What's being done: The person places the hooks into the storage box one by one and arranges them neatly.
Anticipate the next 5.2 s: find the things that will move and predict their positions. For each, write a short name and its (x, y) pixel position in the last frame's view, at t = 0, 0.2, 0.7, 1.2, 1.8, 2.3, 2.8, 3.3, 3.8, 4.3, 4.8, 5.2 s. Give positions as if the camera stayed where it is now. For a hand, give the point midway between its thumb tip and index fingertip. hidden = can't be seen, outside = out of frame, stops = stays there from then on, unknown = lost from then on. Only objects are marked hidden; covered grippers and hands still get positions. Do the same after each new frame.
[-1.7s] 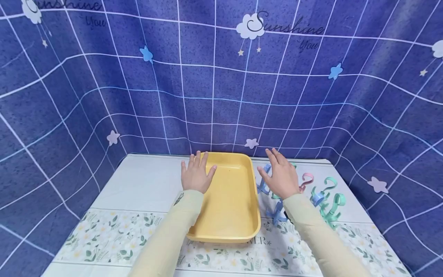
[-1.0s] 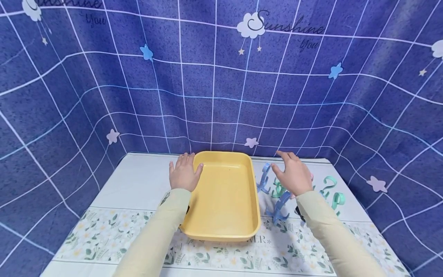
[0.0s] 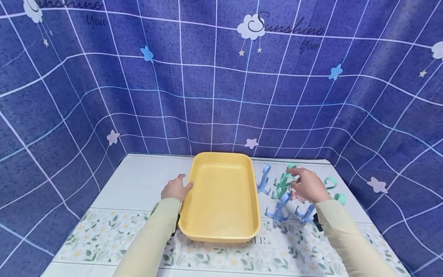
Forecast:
blue plastic multi-prong hook: (280, 209) (280, 209) (280, 209) (279, 209) (279, 210) (279, 209) (277, 204) (272, 195) (262, 185) (249, 178) (238, 176) (228, 175)
left hand: (184, 179) (184, 182) (184, 189) (183, 197) (183, 197) (182, 201) stops
right hand: (283, 178) (284, 185) (281, 197) (280, 198) (280, 198) (278, 198) (276, 191) (270, 181) (261, 171) (248, 163) (237, 161) (227, 162)

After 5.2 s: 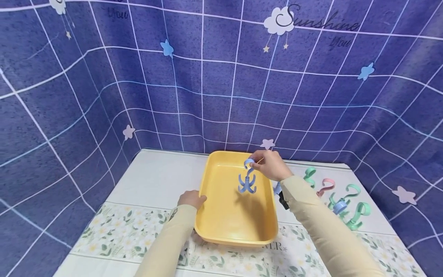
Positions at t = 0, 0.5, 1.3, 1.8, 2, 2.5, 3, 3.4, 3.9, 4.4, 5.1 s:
blue plastic multi-prong hook: (247, 178) (235, 177) (224, 174) (222, 174) stops
right hand: (246, 163) (233, 163) (222, 162) (218, 161) (217, 161) (217, 160) (217, 160) (218, 159) (225, 156) (235, 154) (254, 154)

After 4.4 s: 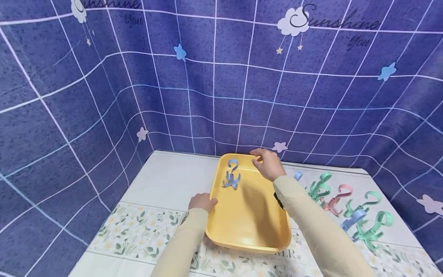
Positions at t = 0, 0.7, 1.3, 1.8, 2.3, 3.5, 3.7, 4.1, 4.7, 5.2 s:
blue plastic multi-prong hook: (298, 177) (298, 177) (298, 177) (298, 177) (298, 177) (296, 188) (297, 188) (298, 187) stops
right hand: (247, 157) (266, 157) (279, 158) (289, 160) (296, 164) (292, 175) (291, 175) (293, 172) (295, 168) (298, 170)

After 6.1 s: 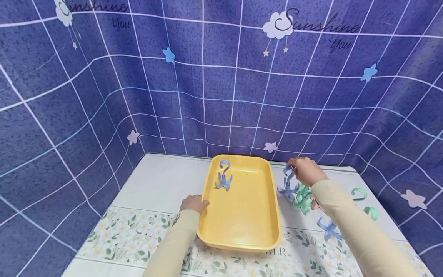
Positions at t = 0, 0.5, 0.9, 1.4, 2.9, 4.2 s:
blue plastic multi-prong hook: (287, 185) (291, 178) (289, 174) (277, 172) (249, 178) (240, 180)
right hand: (286, 169) (290, 161) (291, 156) (278, 156) (250, 164) (240, 166)

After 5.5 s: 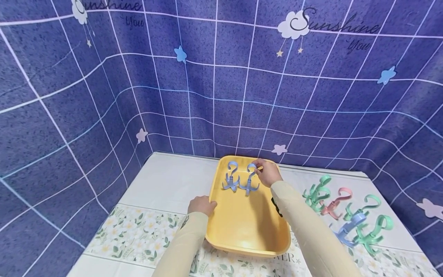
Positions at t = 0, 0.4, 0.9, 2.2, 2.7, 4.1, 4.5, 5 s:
green plastic multi-prong hook: (317, 200) (317, 200) (317, 200) (317, 200) (317, 200) (317, 200) (325, 206) (325, 205)
right hand: (249, 168) (252, 166) (261, 165) (298, 171) (309, 175) (317, 189) stops

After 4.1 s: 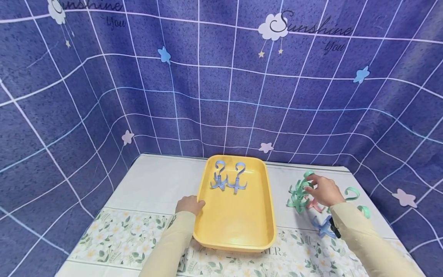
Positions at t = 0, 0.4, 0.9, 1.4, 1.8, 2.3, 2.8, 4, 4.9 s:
green plastic multi-prong hook: (299, 199) (298, 197) (297, 197) (294, 195) (289, 190) (288, 187) (282, 180) (266, 176) (258, 181)
right hand: (301, 184) (300, 185) (300, 186) (298, 182) (293, 175) (288, 172) (279, 166) (262, 161) (255, 169)

